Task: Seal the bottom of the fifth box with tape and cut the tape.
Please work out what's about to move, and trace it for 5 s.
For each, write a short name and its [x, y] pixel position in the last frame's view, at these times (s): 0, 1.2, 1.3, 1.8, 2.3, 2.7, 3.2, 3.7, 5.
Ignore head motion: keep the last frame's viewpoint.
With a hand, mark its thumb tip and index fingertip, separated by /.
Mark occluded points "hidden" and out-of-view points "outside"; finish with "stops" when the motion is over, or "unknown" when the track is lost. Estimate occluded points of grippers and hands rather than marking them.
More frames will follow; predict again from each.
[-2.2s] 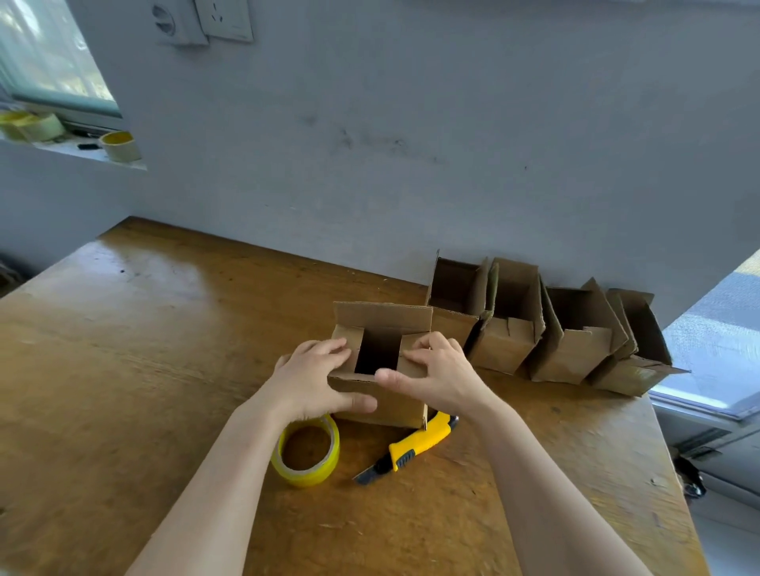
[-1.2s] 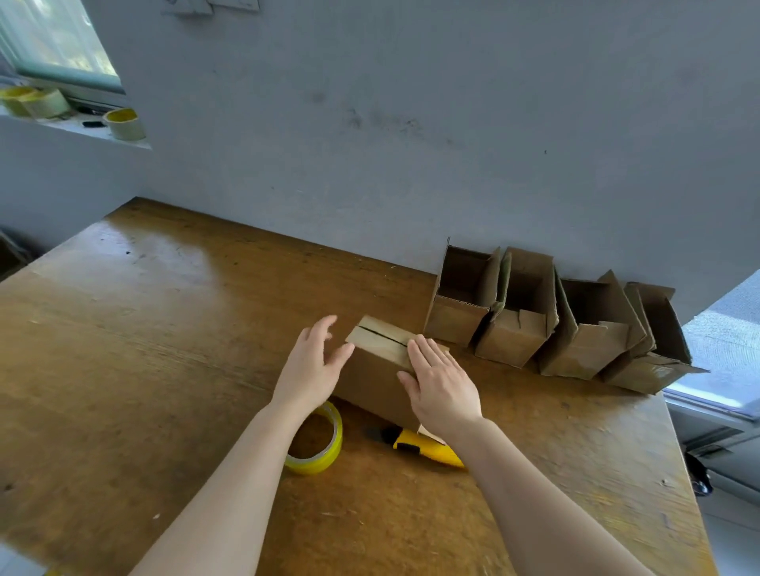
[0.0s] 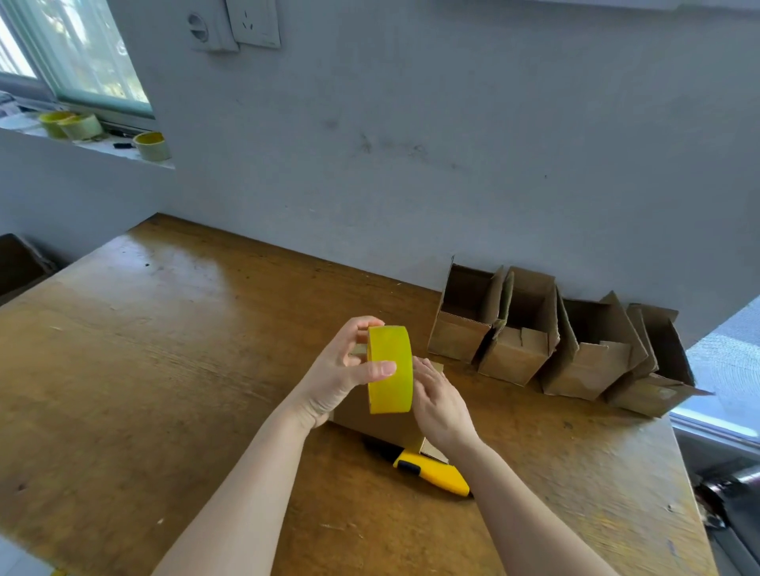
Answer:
yellow tape roll: [388, 369] [389, 382] [389, 387] [390, 394] [389, 396] [389, 396] [389, 397] [388, 400] [387, 389]
left hand: [396, 368]/[388, 330] [397, 333]/[402, 333] [398, 335]/[400, 338] [393, 342]/[389, 345] [391, 342]/[388, 345] [390, 341]/[389, 341] [388, 341]/[388, 344] [387, 343]/[387, 344] [364, 339]/[368, 353]
right hand: [405, 372]/[394, 359] [392, 359]/[383, 370] [392, 360]/[382, 372] [390, 364]/[383, 378] [389, 366]/[385, 381] [390, 366]/[385, 381] [389, 365]/[385, 380] [388, 368]/[384, 384] [399, 357]/[393, 379]

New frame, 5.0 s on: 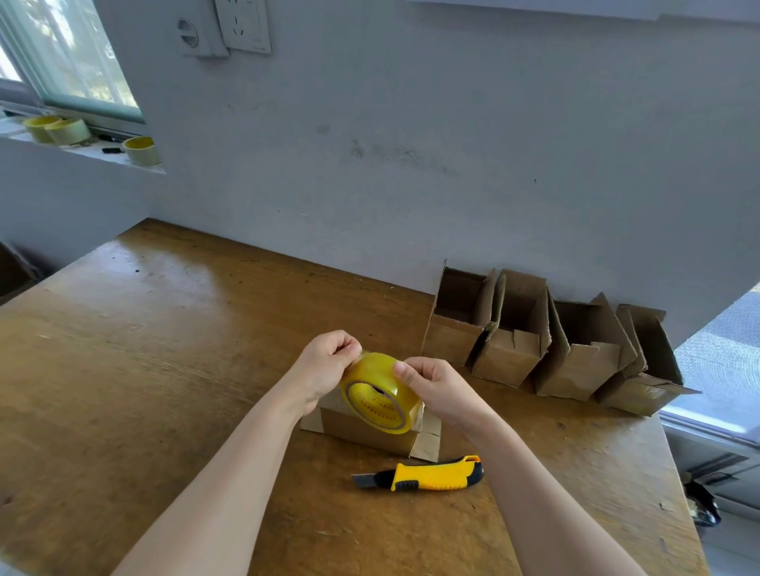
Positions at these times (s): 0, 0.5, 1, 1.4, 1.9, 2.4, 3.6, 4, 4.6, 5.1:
small cardboard box: [360, 428] [360, 428] [360, 428] [360, 428] [360, 428] [360, 428] [371, 418] [379, 419] [388, 415] [394, 409]
yellow tape roll: [381, 393] [376, 385] [375, 383] [379, 379] [378, 373] [392, 384] [385, 384] [387, 383] [417, 389] [474, 412]
left hand: [357, 343]/[362, 357] [354, 341]/[356, 348] [341, 352]/[344, 360] [338, 355]/[341, 362] [328, 356]/[336, 362] [305, 369]/[311, 377] [328, 379]/[336, 375] [337, 362]/[356, 365] [339, 365]/[355, 367] [348, 366]/[354, 366]
right hand: [392, 361]/[387, 383] [386, 351]/[381, 383] [363, 337]/[373, 367] [355, 340]/[373, 361] [364, 339]/[376, 343] [355, 360]/[371, 347] [344, 364]/[368, 358] [344, 356]/[370, 361] [398, 343]/[410, 371] [435, 371]/[465, 393]

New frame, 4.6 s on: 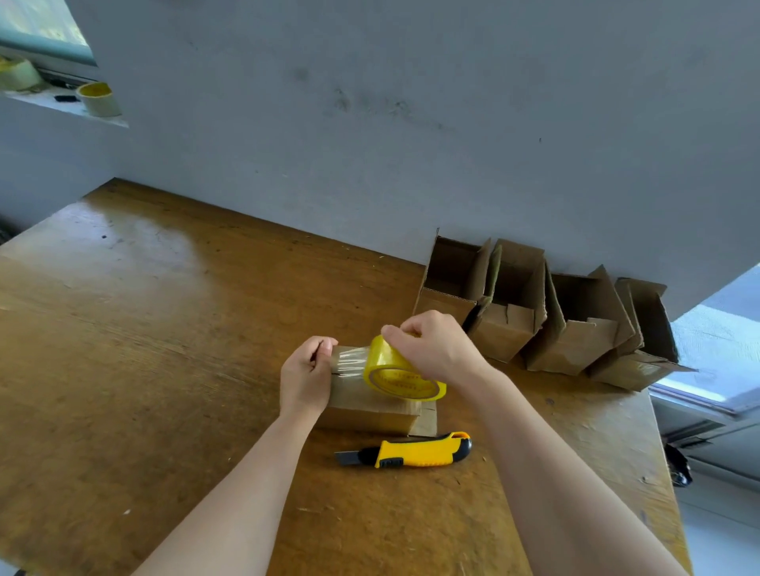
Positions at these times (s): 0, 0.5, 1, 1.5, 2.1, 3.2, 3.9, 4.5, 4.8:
small cardboard box: [370, 398] [376, 390] [373, 387] [370, 392] [340, 387] [275, 361] [254, 362] stops
yellow tape roll: [403, 369] [462, 392] [454, 402] [453, 405] [402, 417] [325, 454] [320, 445] [302, 445] [285, 443]
left hand: [321, 341]/[339, 343] [331, 342]/[337, 342] [353, 350]/[338, 343] [414, 398]/[398, 349] [342, 363]/[328, 326] [307, 379]/[283, 317] [262, 365]/[242, 352] [291, 410]/[293, 403] [274, 404]/[276, 400]
right hand: [382, 320]/[395, 349] [422, 349]/[453, 371] [421, 360]/[448, 381] [417, 360]/[440, 371] [377, 366]/[397, 394] [299, 406]/[319, 423] [299, 417]/[305, 420] [360, 442]/[366, 414] [392, 448]/[386, 426]

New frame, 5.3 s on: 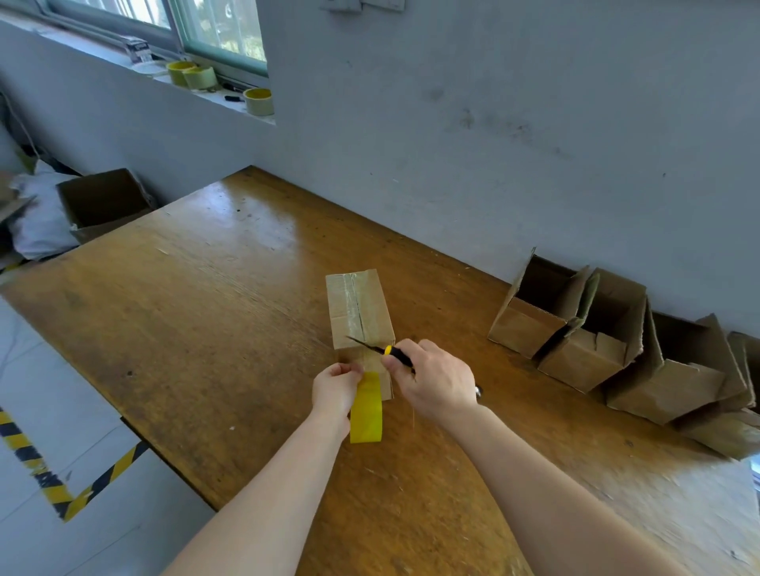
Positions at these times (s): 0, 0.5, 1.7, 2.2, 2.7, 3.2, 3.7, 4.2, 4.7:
yellow tape roll: [366, 407] [371, 410] [359, 418] [361, 422] [345, 419] [339, 400] [345, 396] [326, 418] [330, 426]
yellow and black utility knife: [410, 361] [439, 361] [446, 428] [421, 421] stops
left hand: [360, 366]/[364, 367] [364, 366]/[366, 369] [364, 371]/[362, 373] [362, 369]/[347, 367] [356, 365]/[361, 368] [344, 373]/[354, 372] [354, 389]/[361, 374] [347, 442]/[359, 384] [355, 346]/[335, 298]
right hand: [384, 351]/[393, 352] [387, 350]/[420, 363] [413, 430]/[434, 418] [357, 363]/[361, 314] [363, 373]/[369, 332] [366, 353]/[363, 311] [370, 353]/[364, 310] [368, 355]/[368, 307] [377, 357]/[371, 312]

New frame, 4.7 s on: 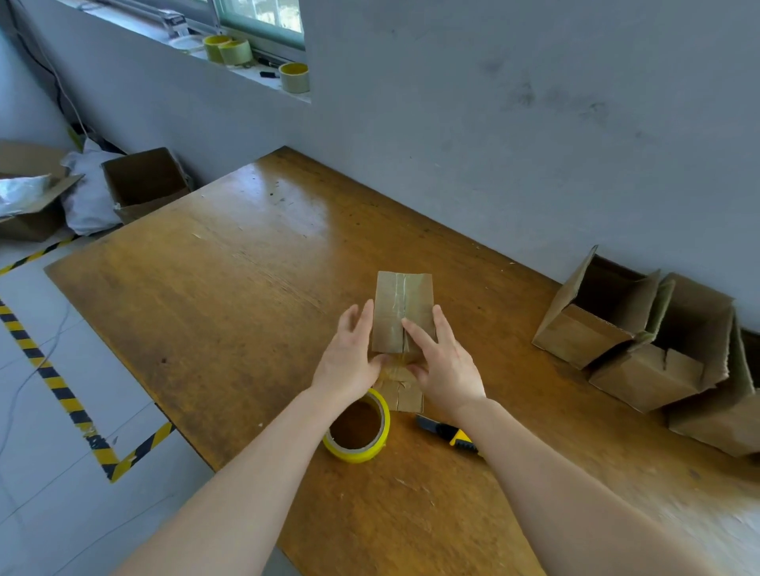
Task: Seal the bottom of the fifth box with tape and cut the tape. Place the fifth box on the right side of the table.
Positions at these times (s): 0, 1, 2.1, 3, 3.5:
small cardboard box: [401, 330] [401, 315] [411, 310] [491, 282] [524, 267]
left hand: [388, 350]/[369, 297] [400, 342]/[368, 292] [391, 326]/[398, 317] [468, 284]/[462, 265] [506, 262]/[505, 246]
right hand: [412, 362]/[407, 313] [438, 351]/[458, 312] [396, 342]/[410, 300] [515, 298]/[527, 288] [541, 279]/[554, 272]

